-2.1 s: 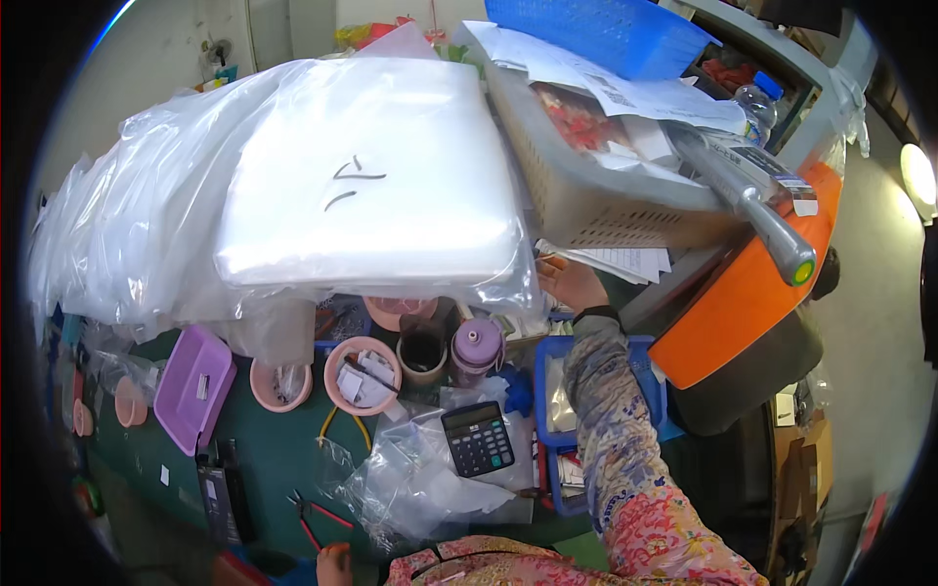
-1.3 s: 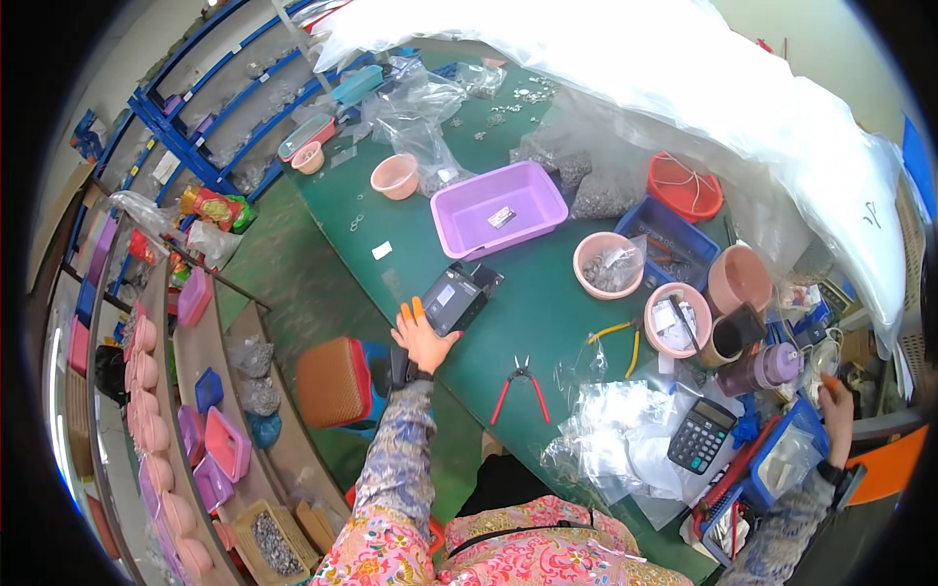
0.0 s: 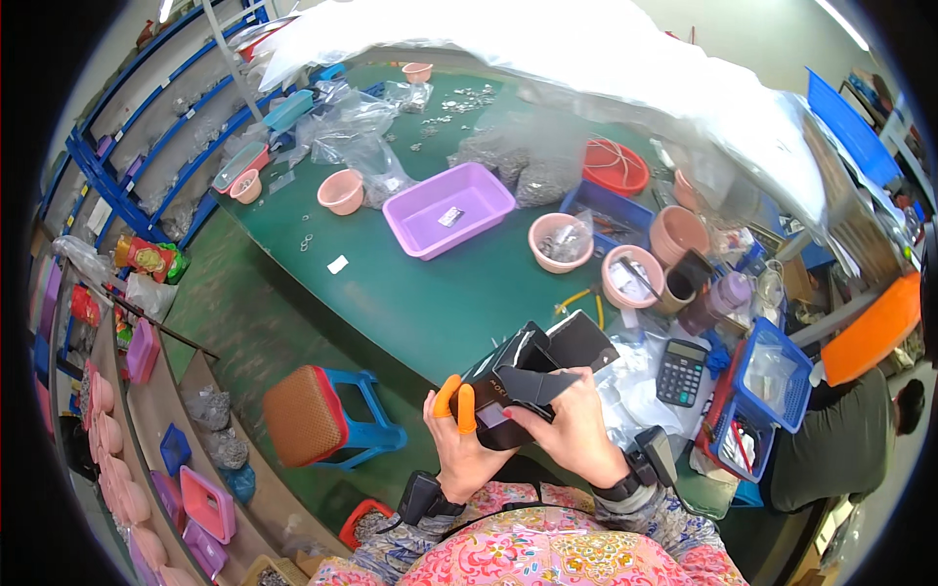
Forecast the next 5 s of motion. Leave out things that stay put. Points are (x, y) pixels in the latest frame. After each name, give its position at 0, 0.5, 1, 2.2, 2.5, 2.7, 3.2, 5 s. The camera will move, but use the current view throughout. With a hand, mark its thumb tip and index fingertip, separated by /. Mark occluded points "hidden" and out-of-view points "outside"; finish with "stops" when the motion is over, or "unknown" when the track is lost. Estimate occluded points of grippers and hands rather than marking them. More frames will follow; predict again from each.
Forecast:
black product box: (520, 384) (557, 449) (430, 513) (333, 536) (392, 552) (409, 553) (418, 567) (319, 570)
left hand: (522, 432)/(473, 385) (557, 480)/(512, 445) (443, 541)/(360, 476) (350, 527)/(337, 515) (402, 543)/(398, 536) (429, 559)/(424, 554) (448, 570)/(417, 559) outside/(339, 584)
right hand: (510, 416)/(517, 385) (552, 476)/(551, 464) (481, 518)/(449, 511) (360, 522)/(347, 520) (414, 541)/(398, 544) (442, 546)/(427, 546) (458, 562)/(439, 558) (426, 537)/(422, 535)

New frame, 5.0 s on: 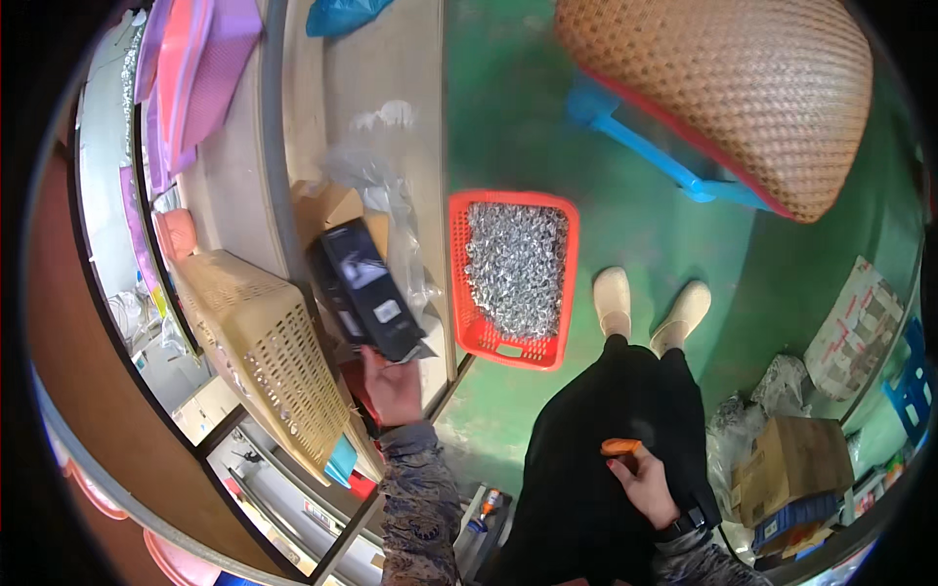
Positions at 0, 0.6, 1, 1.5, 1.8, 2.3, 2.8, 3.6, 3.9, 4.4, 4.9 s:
black product box: (362, 289) (342, 311) (355, 317) (333, 306) (328, 312) (357, 311) (506, 265) (406, 208) (340, 220) (480, 237) (528, 276)
brown cardboard box: (337, 217) (337, 217) (337, 217) (337, 217) (337, 217) (337, 217) (337, 217) (339, 266) (334, 293) (351, 242) (352, 257)
left hand: (371, 347)/(379, 328) (327, 332)/(325, 323) (353, 314)/(358, 315) (391, 302)/(345, 309) (371, 320)/(361, 322) (412, 355)/(403, 342) (540, 362)/(543, 337) (349, 328)/(326, 327) (362, 346)/(334, 338) (394, 292)/(361, 297) (434, 311)/(416, 302)
right hand: (621, 454)/(619, 439) (660, 432)/(648, 426) (644, 449)/(634, 441) (623, 462)/(614, 453) (620, 457)/(612, 448) (396, 307)/(420, 276) (530, 301)/(527, 251) (482, 215)/(458, 200) (395, 227)/(367, 205) (558, 258)/(539, 234) (618, 315)/(600, 290)

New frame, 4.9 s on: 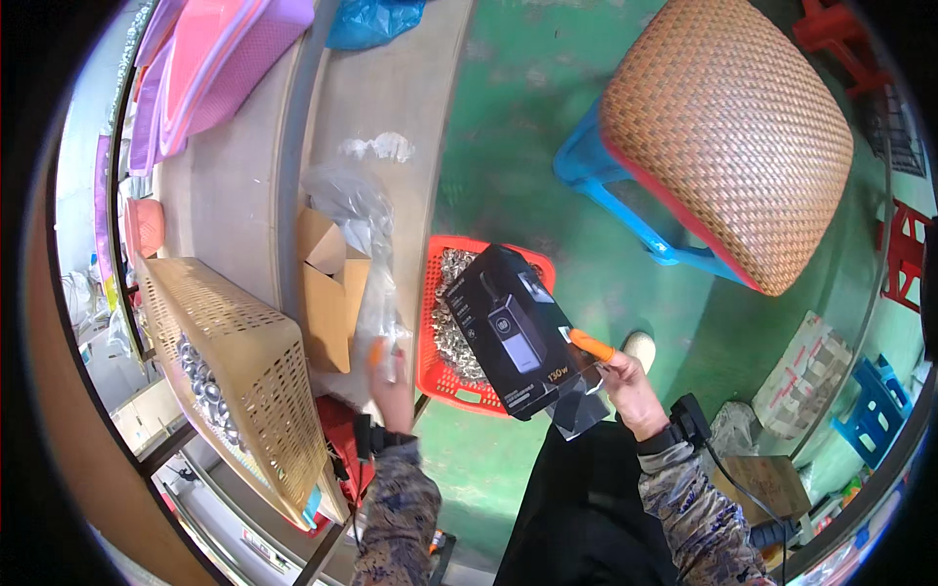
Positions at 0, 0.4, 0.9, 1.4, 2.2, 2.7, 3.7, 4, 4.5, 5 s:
black product box: (516, 331) (538, 364) (467, 282) (456, 276) (393, 133) (361, 177) (361, 177) (361, 177) hidden hidden
brown cardboard box: (331, 290) (331, 290) (315, 279) (322, 304) (335, 287) (353, 290) (387, 250) (398, 238) (428, 143) (442, 115)
left hand: (405, 355)/(386, 344) (429, 365)/(423, 355) (336, 336)/(308, 340) (321, 377)/(311, 380) (339, 373)/(314, 371) (331, 349)/(321, 353) (405, 301)/(370, 311) (396, 301)/(373, 311) (433, 213)/(393, 215) (385, 302)/(357, 297)
right hand: (593, 370)/(579, 347) (605, 399)/(594, 374) (547, 306)/(532, 285) (536, 307)/(511, 281) (455, 132)/(444, 118) (345, 243)/(354, 240) (415, 185)/(408, 169) (413, 189)/(403, 161) (511, 91)/(495, 72) (519, 67)/(504, 61)

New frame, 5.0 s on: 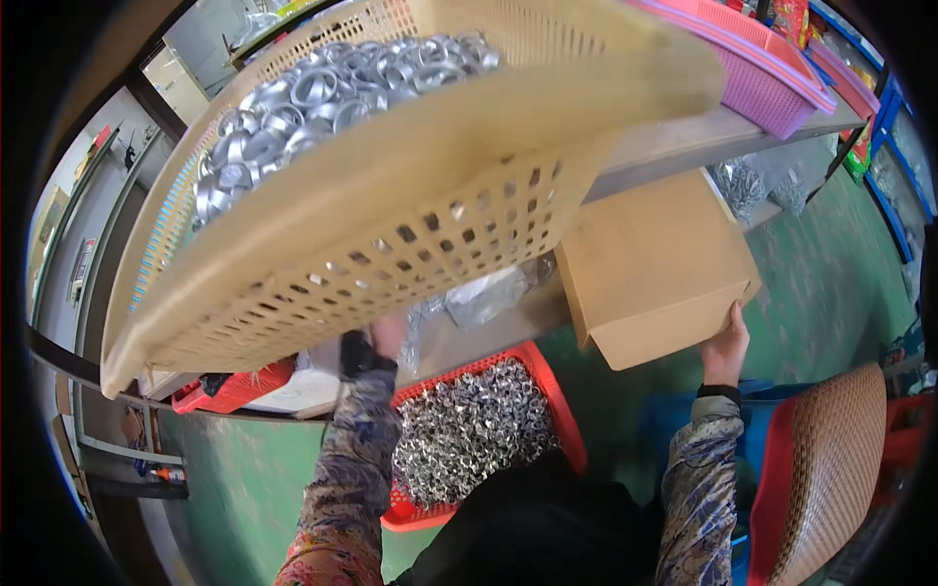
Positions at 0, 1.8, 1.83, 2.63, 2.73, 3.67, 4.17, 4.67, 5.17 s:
brown cardboard box: (655, 268) (677, 262) stops
clear plastic bag with white contents: (476, 297) (460, 335) (451, 342) (632, 438) (627, 515) (618, 409) (612, 412) (629, 408) (620, 423)
clear plastic bag of metal parts: hidden hidden hidden hidden hidden (429, 344) (429, 329) (476, 322) (501, 299)
left hand: (413, 317)/(402, 282) (418, 286)/(425, 278) (421, 286)/(430, 280) (429, 281)/(405, 258) (476, 284)/(456, 256) (393, 377)/(375, 369) (367, 339)/(378, 344) (411, 311)/(402, 313) (428, 225)/(421, 220)
right hand: (739, 304)/(730, 288) (482, 271)/(481, 272) (466, 271)/(479, 271) (594, 428)/(597, 406) (617, 472)/(619, 458) (648, 487)/(649, 473) (642, 485)/(645, 476) (653, 481)/(655, 466) (639, 498)/(641, 487)

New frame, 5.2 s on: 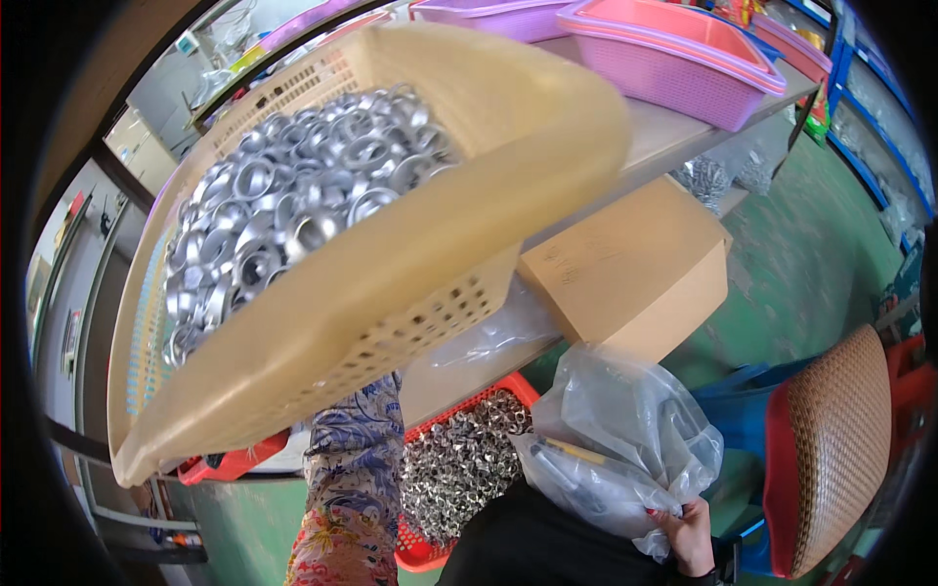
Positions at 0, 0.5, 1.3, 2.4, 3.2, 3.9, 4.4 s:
brown cardboard box: (630, 271) (630, 271) (630, 271) (630, 271) (624, 276) (426, 397) (439, 373)
clear plastic bag with white contents: (623, 439) (625, 448) (621, 438) (641, 449) (683, 434) (674, 413) (675, 410)
clear plastic bag of metal parts: (484, 334) (488, 328) (495, 320) (479, 294) (501, 285) (526, 274) (526, 274)
left hand: (399, 271)/(392, 266) (403, 318)/(392, 300) (350, 313)/(336, 302) (439, 246)/(427, 241) (540, 285)/(525, 278) (330, 408)/(307, 387) (361, 387)/(349, 370)
right hand: (651, 515)/(652, 504) (650, 512)/(650, 507) (647, 505)/(649, 495) (671, 538)/(677, 520) (702, 508)/(712, 487) (698, 491)/(708, 470) (696, 485)/(703, 465)

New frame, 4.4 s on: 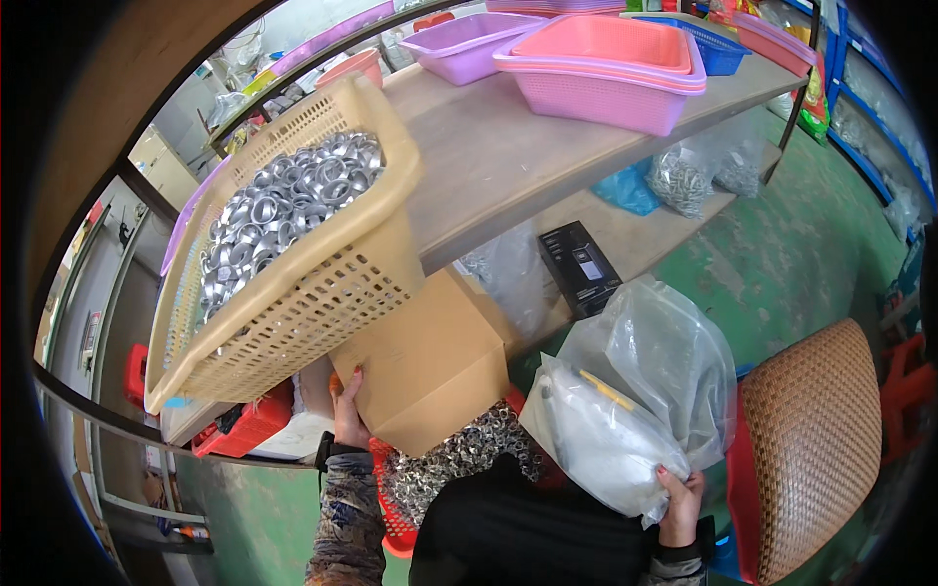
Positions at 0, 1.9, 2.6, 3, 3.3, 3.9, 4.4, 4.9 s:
brown cardboard box: (422, 359) (441, 399) (442, 388) (427, 352) (431, 331) (404, 347) (395, 355) (396, 360)
clear plastic bag with white contents: (633, 396) (626, 220) stops
clear plastic bag of metal parts: (503, 275) (503, 262) (508, 268) (505, 252) (505, 252) (505, 252) (499, 251) (501, 263)
left hand: (359, 374)/(350, 361) (358, 482)/(378, 476) (357, 446)/(370, 434) (349, 380)/(370, 370) (384, 401)/(347, 371) (325, 405)/(305, 392) (318, 409)/(305, 399) (323, 413)/(320, 401)
right hand: (660, 471)/(669, 452) (444, 289)/(432, 276) (488, 255)/(472, 250) (489, 280)/(497, 285) (472, 304)/(473, 310) (471, 333)/(472, 316) (522, 300)/(521, 295) (445, 274)/(463, 261)

